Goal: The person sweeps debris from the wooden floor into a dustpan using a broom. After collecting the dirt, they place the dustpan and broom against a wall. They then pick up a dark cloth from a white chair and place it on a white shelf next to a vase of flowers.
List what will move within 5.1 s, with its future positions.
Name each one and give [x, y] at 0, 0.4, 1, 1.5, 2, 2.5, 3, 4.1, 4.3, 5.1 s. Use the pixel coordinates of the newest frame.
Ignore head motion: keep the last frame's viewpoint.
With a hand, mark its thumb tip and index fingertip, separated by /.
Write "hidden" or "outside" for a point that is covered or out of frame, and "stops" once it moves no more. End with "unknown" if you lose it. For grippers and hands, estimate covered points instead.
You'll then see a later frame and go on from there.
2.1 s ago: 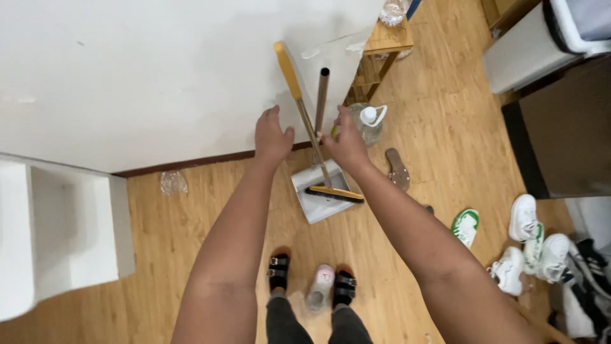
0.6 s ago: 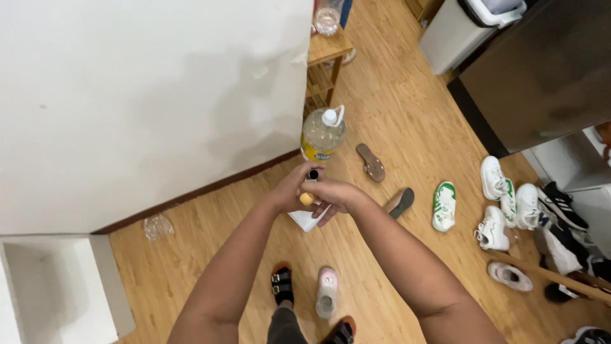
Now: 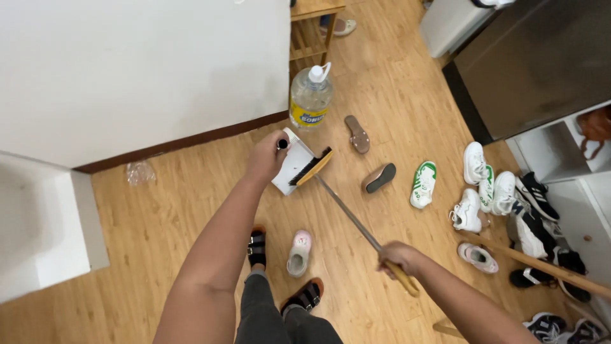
broom with yellow grip and metal pole: [349, 216] [349, 202] [193, 175] [119, 190] [175, 179] [111, 206] [171, 195] [246, 203] [260, 210] [220, 251]
white long-handled dustpan: [294, 162] [247, 198] [189, 241] [130, 241] [102, 250] [95, 288] [87, 283] [130, 261] [133, 261] [112, 253]
crumpled clear plastic wrapper: [140, 172] [140, 172] [140, 172] [140, 172] [151, 172] [128, 188] [128, 188] [197, 195] [205, 203] [168, 221]
left hand: [289, 147]/[285, 139] [213, 163]/[207, 166] [121, 215]/[117, 221] [60, 255]/[64, 261] outside outside outside [16, 278]/[19, 278] [47, 255]/[46, 261] [30, 232]/[29, 236]
right hand: [379, 260]/[378, 261] [413, 240]/[416, 230] [278, 161]/[275, 152] [182, 175]/[168, 170] [227, 169]/[220, 162] [164, 189]/[158, 189] [223, 187]/[216, 182] [290, 221]/[287, 211] [302, 229]/[302, 218] [232, 295]/[236, 270]

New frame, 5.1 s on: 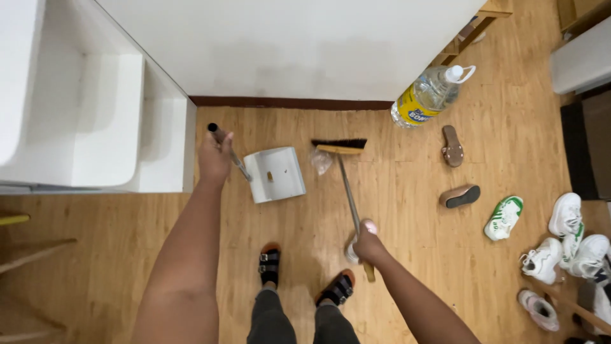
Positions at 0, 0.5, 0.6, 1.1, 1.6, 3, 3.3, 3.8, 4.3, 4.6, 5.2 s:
broom with yellow grip and metal pole: [350, 203] [345, 201] [353, 188] [326, 200] [406, 203] [401, 175] [402, 174] [404, 169] [391, 181] [412, 185] [441, 234]
white long-handled dustpan: [272, 174] [265, 161] [265, 158] [277, 138] [307, 132] [370, 104] [375, 102] [374, 103] [382, 102] [390, 109] [419, 138]
crumpled clear plastic wrapper: [321, 161] [272, 171] [271, 168] [287, 152] [312, 146] [360, 117] [365, 116] [366, 117] [374, 117] [383, 121] [415, 143]
left hand: [231, 135]/[226, 138] [248, 115]/[239, 119] [246, 110]/[237, 114] [250, 101]/[243, 105] [277, 77]/[269, 78] [348, 42]/[344, 40] [350, 39]/[345, 39] [355, 46]/[349, 46] [370, 73]/[361, 74] [393, 87]/[382, 88] [416, 119]/[407, 118]
right hand: [359, 244]/[360, 224] [373, 256]/[373, 238] [378, 250]/[381, 231] [326, 243]/[334, 228] [417, 262]/[424, 259] [398, 240]/[399, 234] [383, 205]/[390, 205] [400, 231]/[403, 226] [380, 225]/[390, 220] [409, 239]/[414, 242] [421, 254]/[419, 255]

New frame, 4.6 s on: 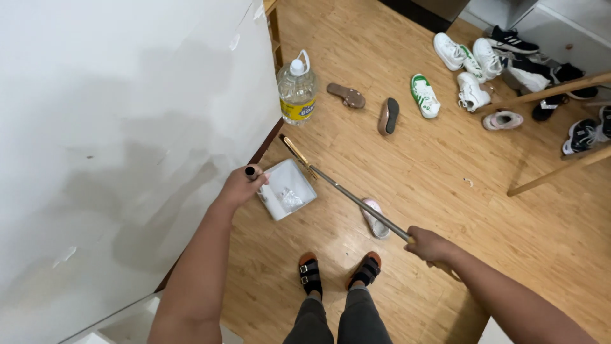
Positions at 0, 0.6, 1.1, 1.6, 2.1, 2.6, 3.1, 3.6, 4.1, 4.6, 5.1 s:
broom with yellow grip and metal pole: [361, 203] [418, 202] [404, 209] [437, 253] [456, 195] [471, 153] [488, 135] [519, 204] [464, 212] [491, 219] [465, 205]
white long-handled dustpan: [284, 189] [326, 179] [334, 177] [344, 160] [388, 161] [442, 143] [474, 118] [454, 132] [449, 149] [445, 157] [440, 150]
crumpled clear plastic wrapper: [290, 199] [329, 186] [342, 186] [350, 169] [393, 171] [446, 152] [475, 127] [456, 143] [448, 160] [440, 163] [440, 161]
small pink and white shoe: [375, 218] [375, 218] [375, 218] [418, 209] [461, 150] [497, 101] [527, 70] [524, 84] stops
green and white sneaker: [425, 96] [425, 96] [425, 96] [425, 96] [425, 96] [425, 96] [500, 43] [493, 58] stops
small curved tan scrap: [468, 182] [468, 182] [468, 182] [468, 182] [468, 182] [468, 182] [468, 182] [468, 182] [461, 169] [447, 143] [444, 140]
left hand: [268, 175]/[262, 182] [309, 170]/[303, 175] [311, 158]/[305, 165] [325, 142]/[316, 148] [370, 137]/[362, 144] [415, 124]/[406, 129] [437, 115]/[430, 118] [434, 108]/[423, 110] [441, 129]/[431, 131] [442, 141]/[435, 141] [433, 130]/[423, 132]
right hand: [404, 247]/[409, 242] [423, 233]/[422, 234] [434, 261]/[433, 256] [469, 290]/[468, 289] [476, 236]/[474, 238] [475, 193]/[472, 193] [492, 179]/[490, 177] [515, 242]/[513, 244] [465, 258]/[465, 257] [475, 248]/[476, 249] [469, 251]/[470, 249]

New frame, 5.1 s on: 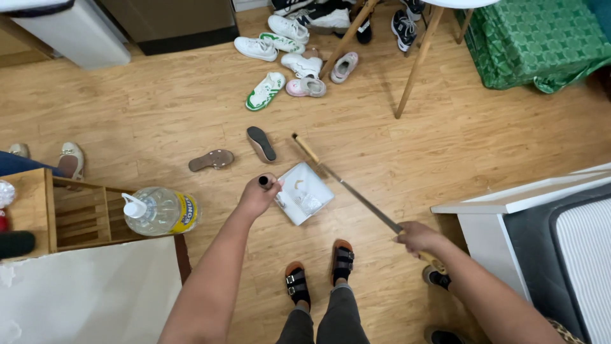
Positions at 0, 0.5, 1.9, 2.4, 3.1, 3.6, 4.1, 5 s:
broom with yellow grip and metal pole: [365, 202] [367, 174] [464, 173] [515, 192] [575, 165] [556, 175] [578, 188] [574, 172]
white long-handled dustpan: [302, 193] [293, 179] [354, 178] [424, 144] [519, 138] [519, 140] [533, 108] [518, 113]
crumpled clear plastic wrapper: [309, 202] [300, 187] [362, 188] [426, 157] [521, 150] [520, 151] [533, 118] [518, 122]
small curved tan scrap: [298, 183] [287, 177] [337, 175] [383, 158] [451, 167] [448, 174] [456, 154] [454, 151]
left hand: [282, 184]/[276, 191] [267, 176]/[263, 182] [330, 172]/[322, 177] [411, 143]/[397, 148] [516, 136]/[503, 139] [517, 134]/[499, 137] [527, 108]/[514, 109] [517, 114]/[507, 114]
right hand: [395, 240]/[396, 233] [374, 202]/[377, 202] [475, 189]/[482, 192] [547, 202]/[551, 209] [574, 189]/[582, 194] [557, 191]/[561, 197] [566, 201]/[568, 206] [564, 181]/[565, 186]

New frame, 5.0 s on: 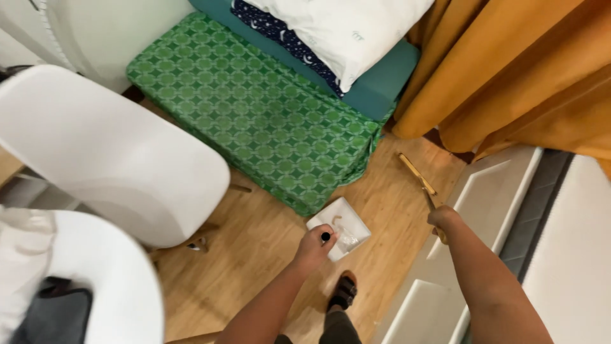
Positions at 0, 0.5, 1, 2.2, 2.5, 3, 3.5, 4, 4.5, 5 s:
broom with yellow grip and metal pole: [430, 200] [415, 203] [404, 222] [385, 203] [401, 193] [398, 180] [413, 199] [445, 183] [407, 217] [409, 205]
white long-handled dustpan: [340, 228] [319, 228] [337, 232] [338, 192] [335, 178] [338, 184] [344, 188] [339, 185] [331, 181] [333, 179]
crumpled clear plastic wrapper: [347, 238] [326, 232] [344, 235] [346, 197] [340, 182] [345, 188] [345, 190] [345, 192] hidden hidden
small curved tan scrap: [336, 219] [314, 217] [334, 222] [336, 183] [333, 168] [335, 175] [343, 181] [337, 178] [329, 176] [332, 174]
small blue scrap: hidden [357, 157] [357, 157] hidden hidden hidden hidden [343, 169] [334, 167] [338, 166]
left hand: [339, 232]/[332, 235] [318, 230]/[311, 233] [331, 245]/[324, 247] [336, 200]/[330, 201] [330, 188]/[324, 190] [342, 195]/[336, 195] [349, 200]/[344, 201] [342, 205]/[335, 204] [336, 201]/[334, 197] [343, 192]/[334, 192]
right hand: [429, 216]/[434, 216] [419, 222]/[420, 221] [403, 251]/[404, 251] [398, 233]/[396, 227] [428, 230]/[423, 212] [408, 214]/[408, 211] [439, 225]/[434, 213] [441, 209]/[447, 207] [424, 248]/[424, 235] [406, 226]/[407, 223]

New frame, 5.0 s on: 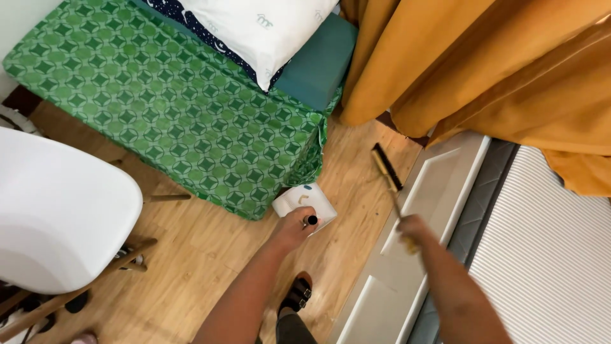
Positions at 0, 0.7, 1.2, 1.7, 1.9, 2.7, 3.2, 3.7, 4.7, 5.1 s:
broom with yellow grip and metal pole: [397, 207] [397, 185] [369, 223] [374, 171] [346, 197] [269, 197] [234, 218] [221, 187] [234, 182] [244, 208]
white long-handled dustpan: [305, 205] [304, 203] [297, 211] [277, 211] [258, 206] [215, 251] [166, 262] [162, 271] [155, 301] outside
crumpled clear plastic wrapper: hidden [315, 215] [304, 221] [284, 218] [267, 214] [227, 249] [175, 262] [169, 266] [166, 302] outside
small curved tan scrap: [303, 199] [302, 196] [294, 202] [274, 201] [254, 196] [205, 246] [152, 261] [143, 270] [144, 295] [127, 341]
small blue scrap: [307, 187] [308, 184] [300, 190] [280, 190] [261, 185] [209, 231] [162, 242] [162, 250] [162, 267] [140, 312]
left hand: [320, 219]/[310, 221] [312, 225]/[306, 224] [299, 235]/[292, 237] [274, 238]/[267, 242] [252, 238]/[245, 241] [217, 271]/[217, 279] [177, 278]/[178, 286] [174, 291]/[176, 298] [169, 332]/[170, 334] outside
right hand: [399, 233]/[399, 228] [406, 215]/[406, 206] [397, 252]/[390, 237] [392, 198]/[392, 190] [366, 224]/[371, 225] [296, 209]/[295, 203] [261, 226]/[257, 220] [246, 199]/[249, 196] [257, 198]/[254, 186] [264, 222]/[266, 217]

